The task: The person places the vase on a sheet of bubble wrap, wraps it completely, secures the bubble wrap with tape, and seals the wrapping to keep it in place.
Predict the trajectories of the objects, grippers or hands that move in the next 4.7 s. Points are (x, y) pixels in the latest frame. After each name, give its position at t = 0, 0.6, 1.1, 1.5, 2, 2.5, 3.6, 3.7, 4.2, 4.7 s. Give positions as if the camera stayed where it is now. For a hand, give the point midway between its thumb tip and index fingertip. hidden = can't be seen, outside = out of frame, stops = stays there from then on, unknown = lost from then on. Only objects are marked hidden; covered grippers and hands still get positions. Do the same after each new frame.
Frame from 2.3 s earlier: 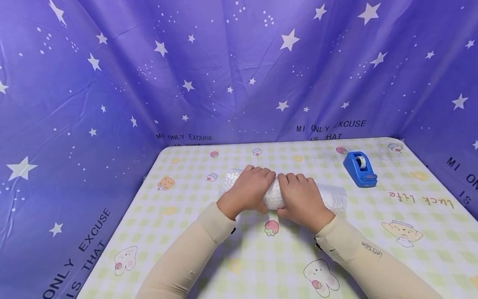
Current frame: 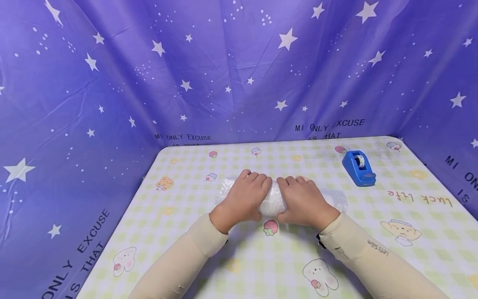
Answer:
left hand: (269, 200) (270, 199) (271, 198) (270, 200) (271, 200) (274, 201) (281, 208) stops

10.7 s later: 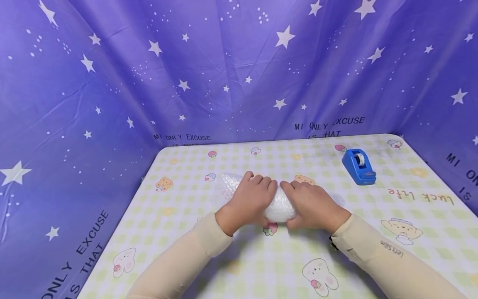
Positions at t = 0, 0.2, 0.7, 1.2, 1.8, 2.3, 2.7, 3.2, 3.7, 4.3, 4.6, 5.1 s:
left hand: (279, 207) (278, 208) (277, 211) (278, 211) (279, 209) (279, 209) (279, 208) (281, 207) (276, 209) (277, 203) (277, 200) (276, 196)
right hand: (291, 207) (292, 209) (292, 212) (291, 211) (291, 205) (292, 202) (293, 203) (294, 205) (294, 212) (293, 207) (293, 203) (295, 197)

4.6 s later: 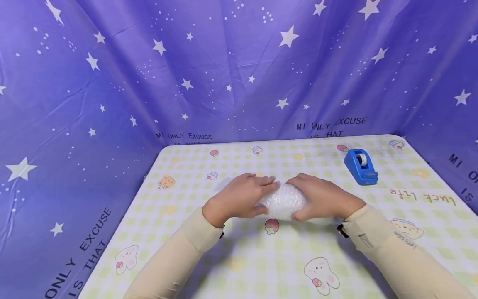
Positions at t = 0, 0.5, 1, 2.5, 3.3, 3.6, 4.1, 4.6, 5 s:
vase wrapped in bubble wrap: (283, 200) (284, 198) (286, 194) (289, 191) (290, 189) stops
left hand: (279, 199) (279, 195) (278, 186) (281, 184) (284, 186) (287, 185) stops
right hand: (295, 202) (297, 196) (301, 193) (304, 189) (308, 182) (310, 184) (353, 167) (382, 170) (378, 172)

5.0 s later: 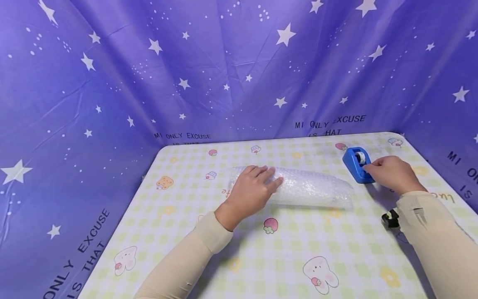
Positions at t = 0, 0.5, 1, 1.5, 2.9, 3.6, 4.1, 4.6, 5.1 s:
piece of clear tape: hidden (366, 165) (367, 164) hidden (362, 175) (293, 182) stops

